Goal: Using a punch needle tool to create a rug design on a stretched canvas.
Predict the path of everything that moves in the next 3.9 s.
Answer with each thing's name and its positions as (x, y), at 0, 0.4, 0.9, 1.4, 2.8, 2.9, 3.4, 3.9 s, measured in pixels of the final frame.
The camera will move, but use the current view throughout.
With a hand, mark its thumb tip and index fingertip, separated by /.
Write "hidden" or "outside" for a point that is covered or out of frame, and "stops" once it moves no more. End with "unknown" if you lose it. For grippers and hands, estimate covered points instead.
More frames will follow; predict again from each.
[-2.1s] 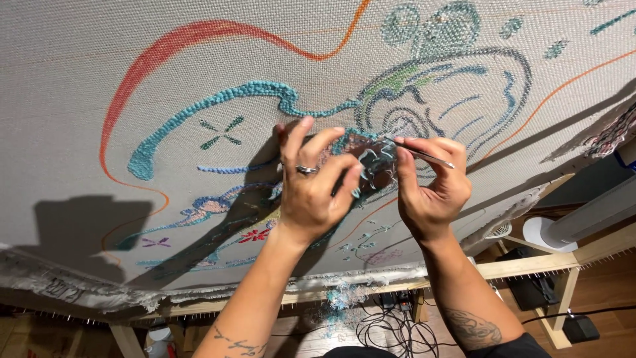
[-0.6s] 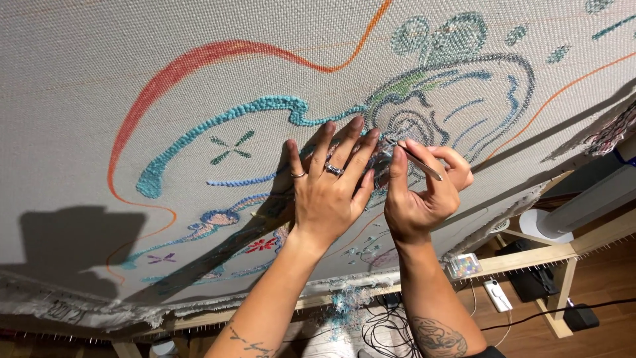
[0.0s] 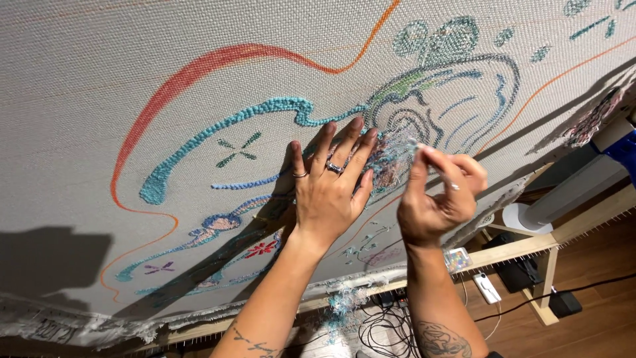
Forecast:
metal tweezers: (438, 168) (408, 157) (459, 168) (407, 155) (422, 158) (417, 155) (438, 164) (443, 166)
right hand: (418, 150)/(427, 147) (390, 143)/(399, 135) (442, 150)/(453, 147) (389, 141)/(396, 135) (400, 144)/(408, 139) (395, 142)/(403, 137) (418, 147)/(426, 141) (421, 147)/(429, 144)

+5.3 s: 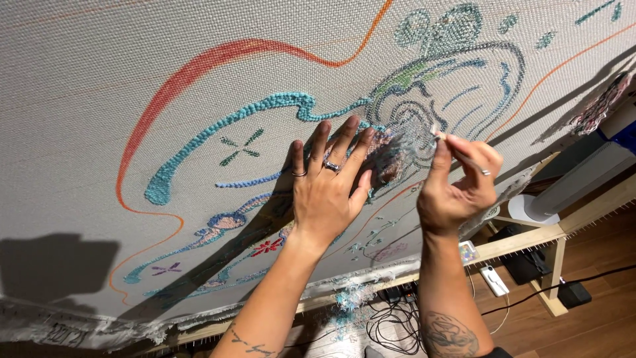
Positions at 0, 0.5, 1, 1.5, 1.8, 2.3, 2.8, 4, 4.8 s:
metal tweezers: (463, 155) (469, 147) (496, 147) (504, 145) (507, 148) (511, 145) (471, 152) (436, 149) (430, 159)
left hand: (371, 169)/(374, 130) (393, 174)/(384, 170) (398, 199)/(393, 193) (414, 184)/(417, 148) (415, 209)/(412, 197) (398, 222)/(407, 192) (404, 190)/(401, 183) (391, 144)/(399, 107) (386, 145)/(396, 105)
right hand: (439, 139)/(448, 135) (445, 148)/(457, 125) (473, 147)/(486, 141) (484, 152)/(488, 140) (484, 149)/(489, 139) (500, 146)/(494, 137) (462, 153)/(456, 143) (415, 145)/(417, 137) (404, 154)/(410, 150)

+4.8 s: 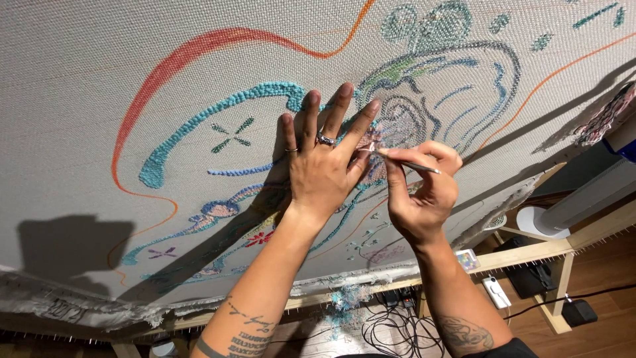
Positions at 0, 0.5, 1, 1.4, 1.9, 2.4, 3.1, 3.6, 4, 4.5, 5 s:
metal tweezers: (409, 163) (409, 144) (405, 142) (411, 153) (409, 155) (425, 152) (409, 162) (404, 153) (404, 151) (402, 153) (407, 166)
right hand: (385, 156)/(390, 153) (391, 140)/(393, 131) (389, 138)/(391, 129) (390, 147)/(392, 138) (388, 149)/(388, 143) (406, 152)/(408, 144) (386, 158)/(391, 148) (383, 147)/(386, 138) (385, 146)/(391, 135) (384, 148)/(390, 139) (384, 162)/(386, 154)

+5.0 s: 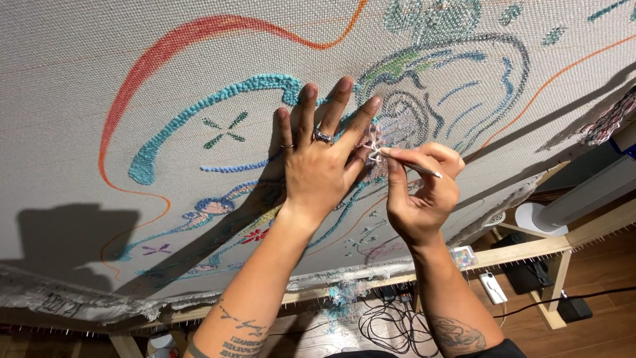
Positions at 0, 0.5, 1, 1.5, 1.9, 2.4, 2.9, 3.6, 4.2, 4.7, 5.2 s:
metal tweezers: (411, 164) (407, 151) (409, 145) (415, 150) (434, 156) (457, 155) (405, 155) (398, 155) (425, 157) (427, 152) (398, 153)
left hand: (372, 139)/(378, 99) (371, 145)/(381, 102) (376, 141)/(380, 99) (373, 145)/(380, 102) (379, 142)/(388, 110) (385, 129)/(379, 132) (382, 184)/(364, 180) (363, 148)/(366, 111) stops
right hand: (388, 160)/(390, 151) (386, 148)/(389, 138) (389, 139)/(396, 130) (395, 148)/(401, 136) (415, 147)/(419, 139) (435, 150)/(444, 139) (385, 146)/(392, 136) (383, 144)/(389, 135) (407, 143)/(413, 135) (412, 138)/(417, 130) (384, 141)/(386, 134)

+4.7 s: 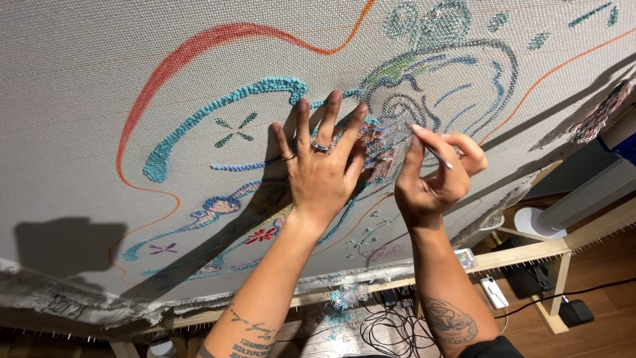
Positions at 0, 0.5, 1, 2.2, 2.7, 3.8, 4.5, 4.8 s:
metal tweezers: (430, 148) (403, 150) (393, 143) (393, 147) (395, 146) (395, 142) (398, 146) (405, 150)
right hand: (416, 135)/(421, 127) (389, 138)/(391, 131) (379, 133)/(380, 128) (381, 134)/(378, 127) (380, 134)/(381, 126) (382, 131)/(381, 122) (386, 134)/(384, 125) (390, 138)/(393, 129)

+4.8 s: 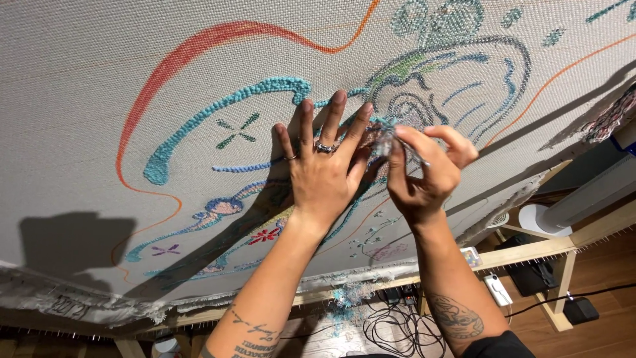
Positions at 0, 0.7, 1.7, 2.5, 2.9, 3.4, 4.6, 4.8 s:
metal tweezers: (411, 149) (404, 143) (405, 145) (445, 148) (422, 151) (422, 156) (410, 154) (413, 159)
left hand: (372, 146)/(375, 109) (371, 148)/(375, 109) (370, 149)/(376, 109) (372, 149)/(376, 111) (393, 162)/(396, 133) (387, 163)/(383, 149) (379, 148)/(384, 110) (379, 147)/(384, 110)
right hand: (396, 137)/(399, 127) (390, 130)/(389, 123) (389, 134)/(391, 126) (425, 142)/(428, 132) (409, 165)/(408, 150) (404, 150)/(413, 143) (389, 140)/(389, 133) (395, 141)/(390, 137)

